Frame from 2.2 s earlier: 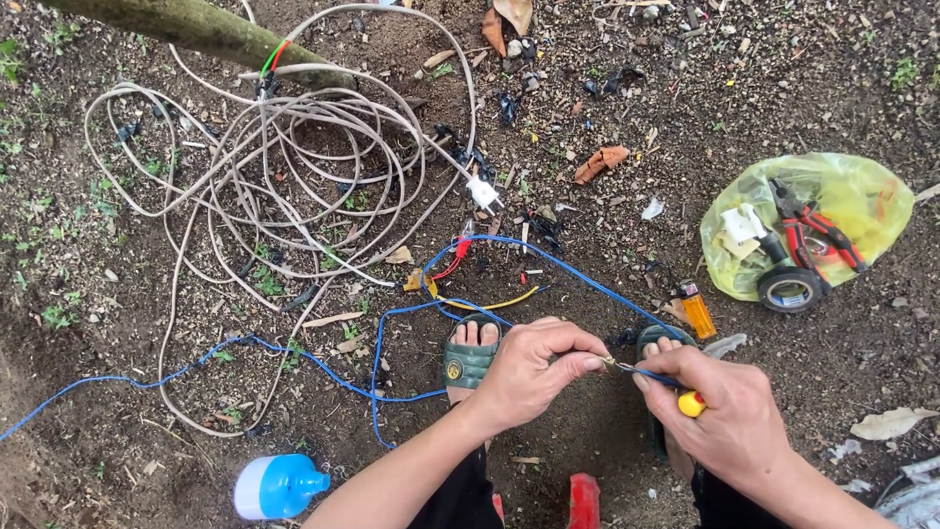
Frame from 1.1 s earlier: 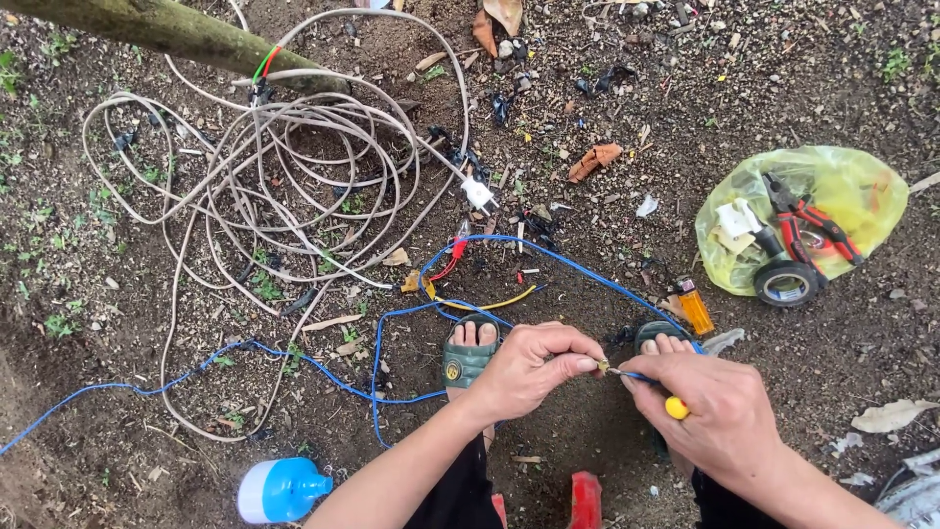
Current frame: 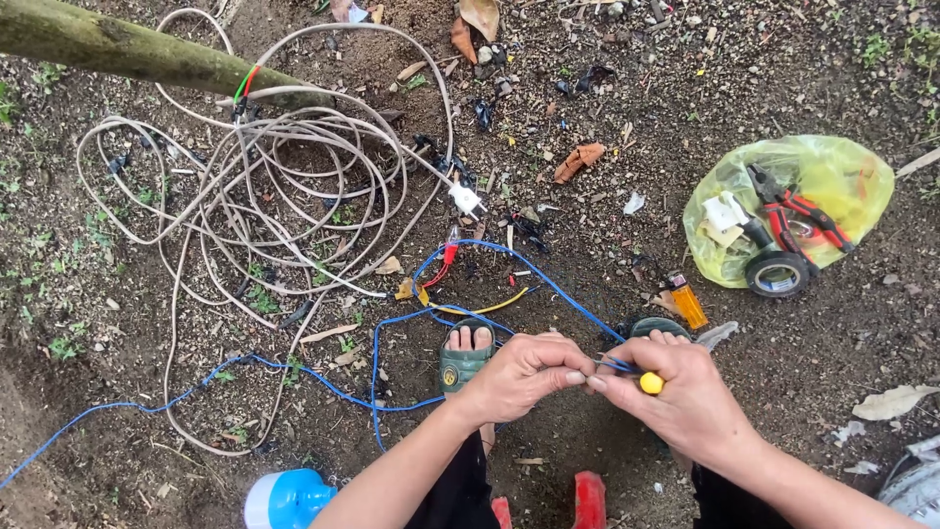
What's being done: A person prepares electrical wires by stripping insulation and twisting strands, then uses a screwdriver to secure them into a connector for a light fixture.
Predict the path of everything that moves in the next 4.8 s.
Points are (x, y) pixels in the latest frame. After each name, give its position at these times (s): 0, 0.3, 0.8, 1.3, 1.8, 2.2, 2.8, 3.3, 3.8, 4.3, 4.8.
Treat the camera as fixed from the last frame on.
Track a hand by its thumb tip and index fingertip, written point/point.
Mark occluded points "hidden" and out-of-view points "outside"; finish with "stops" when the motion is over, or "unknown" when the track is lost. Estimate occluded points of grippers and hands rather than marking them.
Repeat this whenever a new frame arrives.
yellow-handled screwdriver: (651, 384) (646, 384) (676, 388) (670, 398) (663, 399) (653, 404) (650, 397) (644, 395) (674, 352) (657, 352) (704, 298)
blue electrical wire: (549, 282) (550, 280) (556, 276) (555, 276) (556, 274) (564, 263) (560, 266) (557, 265) (534, 276) (528, 274) (522, 279)
small brass connector pin: (583, 369) (583, 369) (583, 368) (582, 367) (584, 367) (588, 368) (589, 365) (589, 364) (576, 336) hidden hidden
left hand: (581, 380)/(589, 383) (584, 382)/(593, 386) (573, 366)/(584, 367) (571, 364)/(581, 364) (573, 363)/(584, 363) (579, 369)/(582, 364) (577, 366)/(588, 364) (580, 368)/(588, 365) (572, 343)/(587, 303) (615, 356)/(617, 334) (595, 340)/(612, 332)
right hand: (602, 386)/(610, 377) (607, 387)/(608, 376) (628, 378)/(605, 361) (621, 385)/(625, 384) (619, 386)/(624, 381) (624, 380)/(623, 372) (620, 380)/(612, 366) (617, 375)/(614, 369) (631, 347)/(607, 344) (624, 341)/(607, 303) (697, 261)/(681, 252)

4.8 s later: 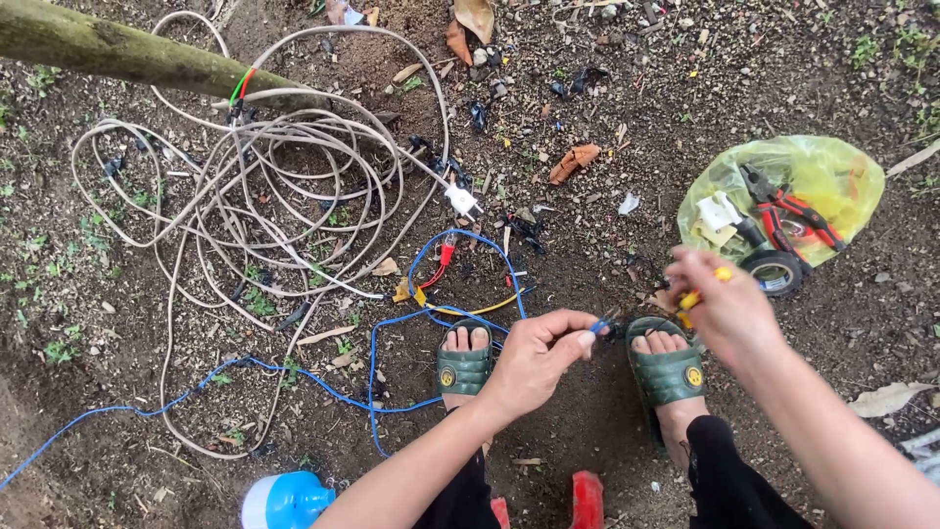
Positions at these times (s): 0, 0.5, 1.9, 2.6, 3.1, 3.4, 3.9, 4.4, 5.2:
yellow-handled screwdriver: (696, 295) (688, 278) stops
red and black pliers: (780, 209) (780, 209) (762, 204) (828, 244) (644, 391) (611, 428) (615, 434) (622, 454) (624, 446)
left hand: (587, 340)/(604, 330) (578, 355)/(601, 353) (570, 350)/(587, 349) (559, 349)/(574, 347) (564, 364)/(577, 361) (565, 384)/(577, 373) (552, 406)/(578, 398) (568, 426)/(590, 420) (563, 415)/(579, 412)
right hand: (690, 258)/(674, 249) (785, 232)/(797, 235) (772, 241)/(797, 221) (811, 295)/(817, 290) (672, 410)/(618, 357) (663, 408)/(613, 367) (639, 412)/(615, 385) (638, 407)/(627, 390) (641, 395)/(641, 385)

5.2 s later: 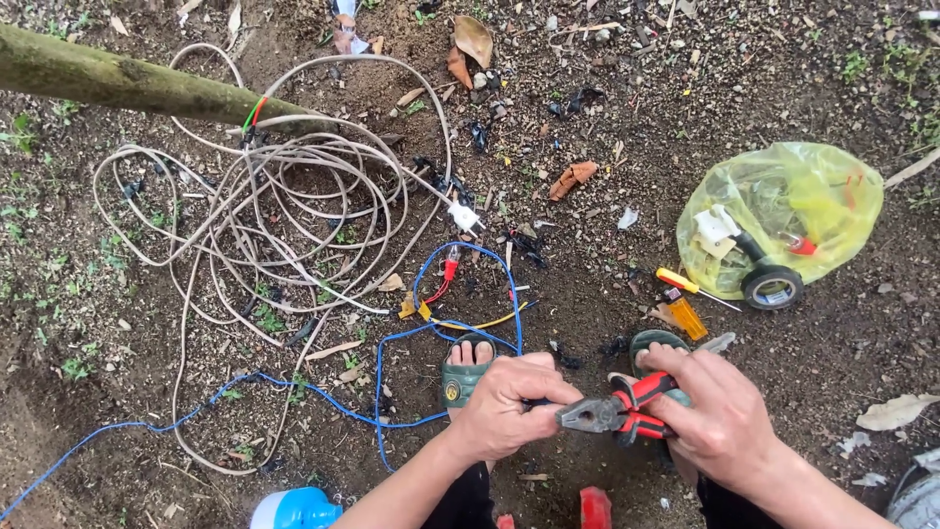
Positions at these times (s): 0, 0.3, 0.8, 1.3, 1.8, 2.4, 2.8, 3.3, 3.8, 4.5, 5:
red and black pliers: (621, 413) (620, 416) (609, 401) (610, 397) (609, 398) (615, 404) (607, 395) (612, 406) stops
left hand: (568, 416)/(584, 413) (569, 422)/(586, 420) (562, 406)/(578, 397) (560, 389)/(572, 380) (572, 401)/(589, 395) (570, 412)/(584, 401) (559, 399)/(575, 397) (570, 408)/(579, 409) (552, 410)/(579, 402) (545, 405)/(571, 403) (560, 407)/(577, 406)
right hand: (646, 399)/(646, 389) (645, 408)/(620, 369) (637, 396)/(627, 379) (633, 398)/(620, 380) (635, 401)/(601, 363) (641, 404)/(641, 393) (643, 405)/(624, 385) (642, 401)/(645, 397) (650, 402)/(626, 384) (645, 404)/(627, 389) (640, 400)/(641, 395)

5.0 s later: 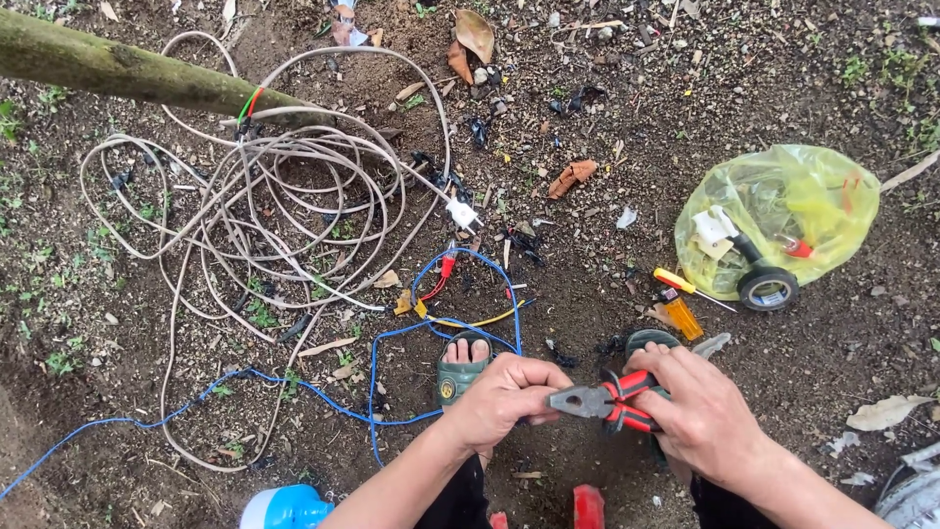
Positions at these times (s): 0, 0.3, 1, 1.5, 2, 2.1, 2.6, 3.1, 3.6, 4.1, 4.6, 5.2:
red and black pliers: (608, 401) (608, 376) (610, 391) (620, 370) (611, 367) (611, 367) (619, 345) (848, 267) (822, 254) stops
left hand: (558, 405)/(574, 404) (555, 379)/(563, 380) (564, 391)/(570, 391) (544, 357)/(561, 357) (543, 354)/(547, 345) (543, 354)/(541, 345) (534, 347)/(533, 335) (537, 347)/(537, 343) (565, 365)/(573, 362) (576, 387)/(576, 387) stops
right hand: (637, 398)/(637, 392) (643, 411)/(618, 373) (639, 399)/(635, 385) (630, 403)/(621, 381) (624, 414)/(604, 377) (623, 414)/(603, 377) (646, 386)/(627, 358) (820, 302)/(846, 299) (679, 332)/(664, 316) (607, 390)/(598, 378) (608, 388)/(603, 381) (602, 396)/(598, 393)

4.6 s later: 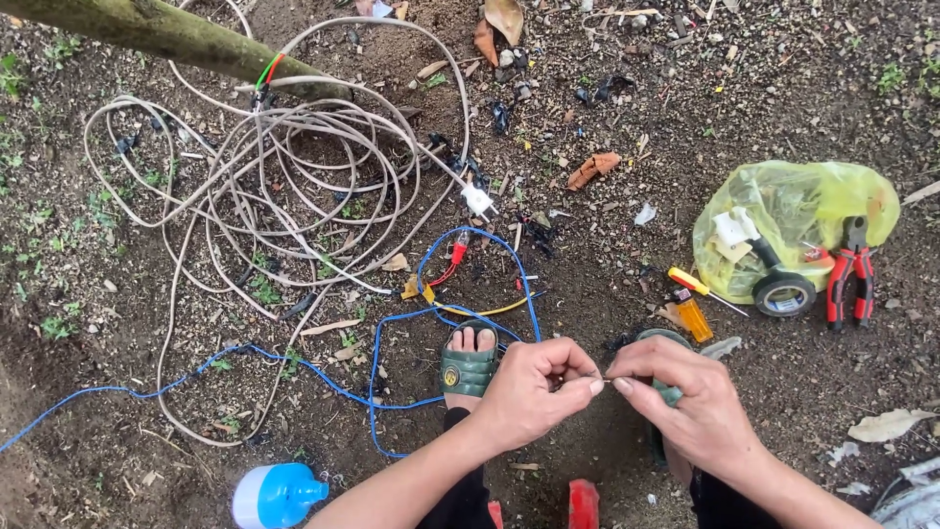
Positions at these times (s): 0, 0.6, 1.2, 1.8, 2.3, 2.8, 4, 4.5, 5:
left hand: (594, 387)/(592, 389) (589, 392)/(587, 387) (590, 383)/(596, 384) (594, 386)/(605, 383) (593, 402)/(599, 414) (592, 417)/(596, 427) (596, 406)/(592, 406) (593, 406)/(595, 415) (595, 410)/(590, 409)
right hand: (621, 390)/(616, 383) (614, 397)/(609, 394) (625, 392)/(617, 388) (625, 381)/(626, 384) (621, 396)/(608, 379) (626, 415)/(609, 399) (637, 391)/(631, 396) (624, 414)/(624, 398) (622, 408)/(627, 402)

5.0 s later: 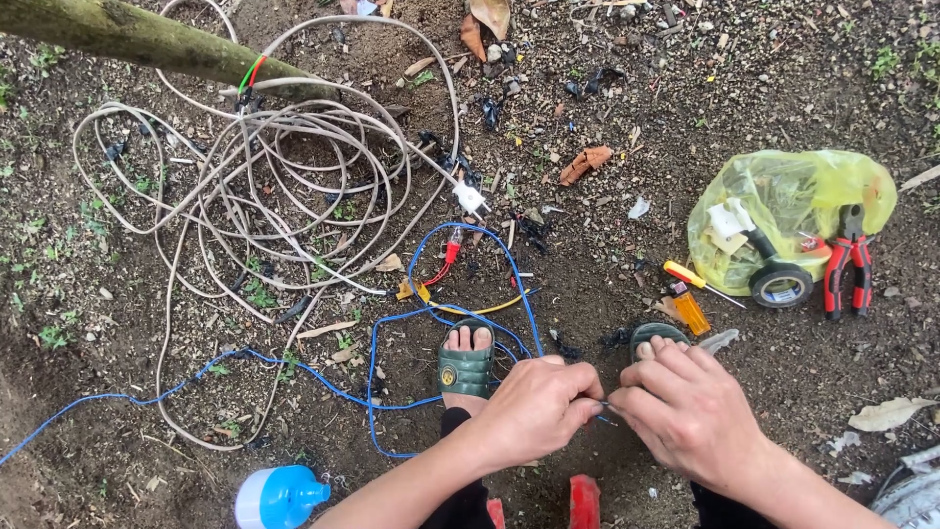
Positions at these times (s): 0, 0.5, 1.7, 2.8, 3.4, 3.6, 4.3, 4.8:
blue electrical wire: (517, 273) (516, 273) (533, 274) (543, 267) (549, 271) (551, 271) (565, 269) (557, 272)
small brass connector pin: hidden hidden hidden (593, 358) (595, 355) (590, 356) (604, 368) (600, 379)
left hand: (592, 405)/(587, 403) (601, 408)/(593, 407) (581, 354)/(589, 348) (577, 338)/(588, 316) (582, 346)/(593, 350) (580, 346)/(595, 350) (594, 368)/(598, 365) (592, 376)/(597, 370)
right hand: (619, 402)/(624, 396) (629, 411)/(632, 422) (597, 365)/(592, 364) (596, 376)/(598, 364) (605, 387)/(610, 372) (615, 379)/(609, 359) (609, 377)/(615, 369) (605, 391)/(613, 389)

